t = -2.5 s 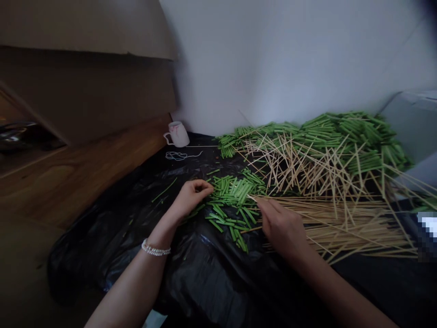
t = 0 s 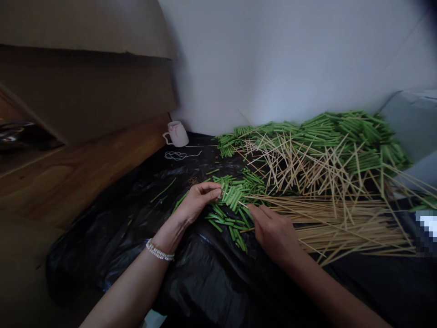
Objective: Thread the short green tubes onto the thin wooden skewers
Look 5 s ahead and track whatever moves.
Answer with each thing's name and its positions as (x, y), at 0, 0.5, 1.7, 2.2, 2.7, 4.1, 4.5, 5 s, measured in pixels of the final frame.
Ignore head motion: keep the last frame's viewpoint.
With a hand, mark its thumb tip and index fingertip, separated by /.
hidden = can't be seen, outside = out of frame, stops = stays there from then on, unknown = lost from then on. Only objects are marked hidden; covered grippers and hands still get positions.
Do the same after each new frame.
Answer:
wooden skewer with green tubes: (242, 203) (243, 205) (238, 159) hidden hidden hidden hidden hidden
thin wooden skewer: hidden hidden hidden hidden (268, 197) (228, 232) (220, 274) (208, 292)
short green tube: (223, 191) (224, 194) (201, 138) hidden hidden hidden hidden hidden
left hand: (222, 192)/(222, 188) (223, 195)/(222, 194) (192, 167)/(199, 168) (201, 172)/(209, 173) (211, 178)/(214, 177) (222, 189)/(221, 193) (218, 198)/(222, 196) (216, 198)/(217, 198)
right hand: (256, 215)/(246, 207) (258, 216)/(247, 209) (283, 189)/(274, 187) (300, 175)/(300, 170) (277, 201)/(277, 209) (246, 240)/(235, 227) (237, 267)/(226, 263) (231, 280)/(214, 275)

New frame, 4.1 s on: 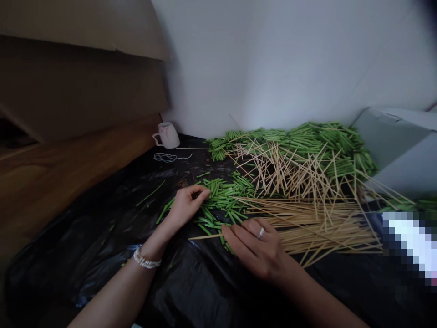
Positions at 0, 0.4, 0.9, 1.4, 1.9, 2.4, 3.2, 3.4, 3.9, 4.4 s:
thin wooden skewer: (217, 236) (208, 279) (194, 299) (236, 207) (235, 207) (239, 205) (240, 207) (240, 207) (240, 202) (237, 203)
left hand: (212, 192)/(211, 197) (208, 201)/(212, 200) (206, 202)/(207, 202) (207, 195)/(207, 197) (211, 193)/(212, 180) (207, 188)/(206, 193) (224, 184)/(229, 184) (219, 183)/(221, 181) (218, 191)/(218, 189) (222, 194)/(224, 191)
right hand: (234, 243)/(223, 230) (225, 271)/(213, 268) (218, 285)/(201, 281) (252, 218)/(238, 204) (252, 219)/(238, 204) (253, 216)/(242, 204) (251, 219)/(242, 208) (250, 219)/(242, 208) (254, 216)/(243, 201) (253, 216)/(241, 201)

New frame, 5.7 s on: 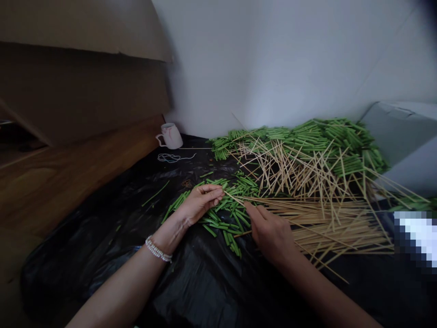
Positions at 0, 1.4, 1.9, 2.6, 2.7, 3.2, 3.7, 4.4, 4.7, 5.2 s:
short green tube: (223, 190) (238, 194) (239, 195) (237, 199) (236, 199) (236, 199) (235, 201) (234, 202) (235, 199) (234, 206)
short green tube: hidden hidden hidden (220, 187) (220, 187) (221, 190) (224, 192) (230, 197) (232, 198) (232, 205)
left hand: (224, 192)/(224, 191) (227, 192)/(228, 196) (225, 208)/(224, 205) (219, 189)/(221, 188) (220, 189)/(222, 189) (222, 192)/(223, 191) (223, 194)/(223, 191) (228, 196)/(227, 197) (235, 201)/(231, 201) (237, 205)/(234, 207)

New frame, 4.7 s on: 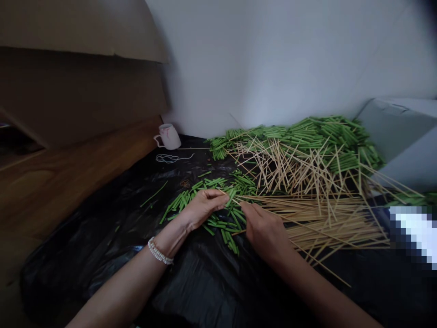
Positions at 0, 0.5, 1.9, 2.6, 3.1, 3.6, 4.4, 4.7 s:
thin wooden skewer: (238, 204) (236, 206) (247, 192) (239, 201) (239, 201) (239, 202) (236, 206) (244, 196)
short green tube: (232, 198) (232, 204) (249, 193) (240, 203) (240, 203) (240, 203) (237, 207) (246, 197)
short green tube: (229, 197) (230, 203) (246, 192) (238, 201) (238, 201) (238, 201) (235, 205) (244, 195)
short green tube: hidden hidden hidden (218, 186) (220, 189) (221, 191) (233, 204) (241, 195)
left hand: (231, 199)/(228, 200) (234, 203)/(232, 205) (236, 204)/(238, 203) (218, 187)/(221, 186) (220, 189)/(221, 187) (222, 190)/(222, 191) (233, 204)/(231, 203) (219, 186)/(220, 184)
right hand: (250, 215)/(239, 205) (248, 217)/(238, 208) (258, 205)/(250, 195) (253, 213)/(244, 203) (254, 214)/(243, 203) (252, 214)/(243, 204) (247, 217)/(237, 208) (257, 208)/(247, 199)

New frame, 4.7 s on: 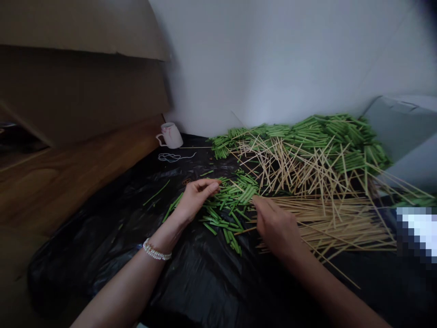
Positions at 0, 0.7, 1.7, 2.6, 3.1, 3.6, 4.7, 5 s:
thin wooden skewer: (247, 196) (244, 196) (242, 200) (242, 202) (240, 206) (245, 198) (242, 201) (242, 202)
short green tube: (249, 197) (246, 198) (243, 202) (242, 203) (239, 207) (246, 199) (243, 203) (243, 203)
short green tube: (247, 195) (244, 196) (241, 200) (240, 201) (237, 205) (243, 197) (240, 201) (240, 201)
short green tube: (244, 194) (241, 195) (239, 199) (238, 200) (235, 203) (241, 196) (238, 199) (238, 200)
short green tube: hidden hidden (222, 186) (223, 190) (232, 202) (238, 194) (236, 198) (236, 198)
left hand: (221, 185)/(223, 183) (221, 191)/(220, 191) (221, 189)/(224, 186) (223, 192)/(222, 189) (229, 202)/(227, 200) (215, 185)/(217, 183) (222, 192)/(224, 187) (222, 190)/(225, 190)
right hand: (260, 208)/(250, 198) (257, 209)/(249, 200) (255, 213)/(246, 202) (256, 214)/(245, 203) (252, 217)/(241, 207) (258, 210)/(248, 201) (256, 213)/(245, 203) (254, 213)/(244, 205)

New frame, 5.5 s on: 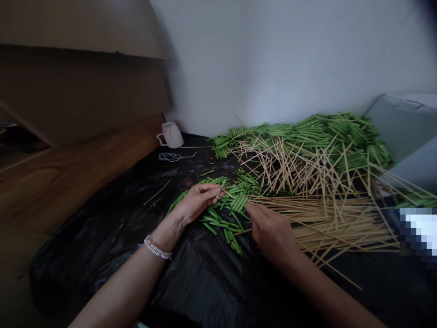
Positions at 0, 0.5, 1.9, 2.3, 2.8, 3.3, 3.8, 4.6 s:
short green tube: (221, 190) (223, 192) (236, 193) (233, 196) (232, 198) stops
short green tube: hidden hidden hidden hidden (216, 193) (219, 190) (224, 193) (228, 197)
left hand: (223, 191)/(223, 190) (224, 192)/(224, 191) (217, 185)/(217, 184) (216, 199)/(217, 197) (219, 188)/(221, 188) (222, 190)/(222, 190) (224, 192)/(224, 194) (228, 197)/(226, 198)

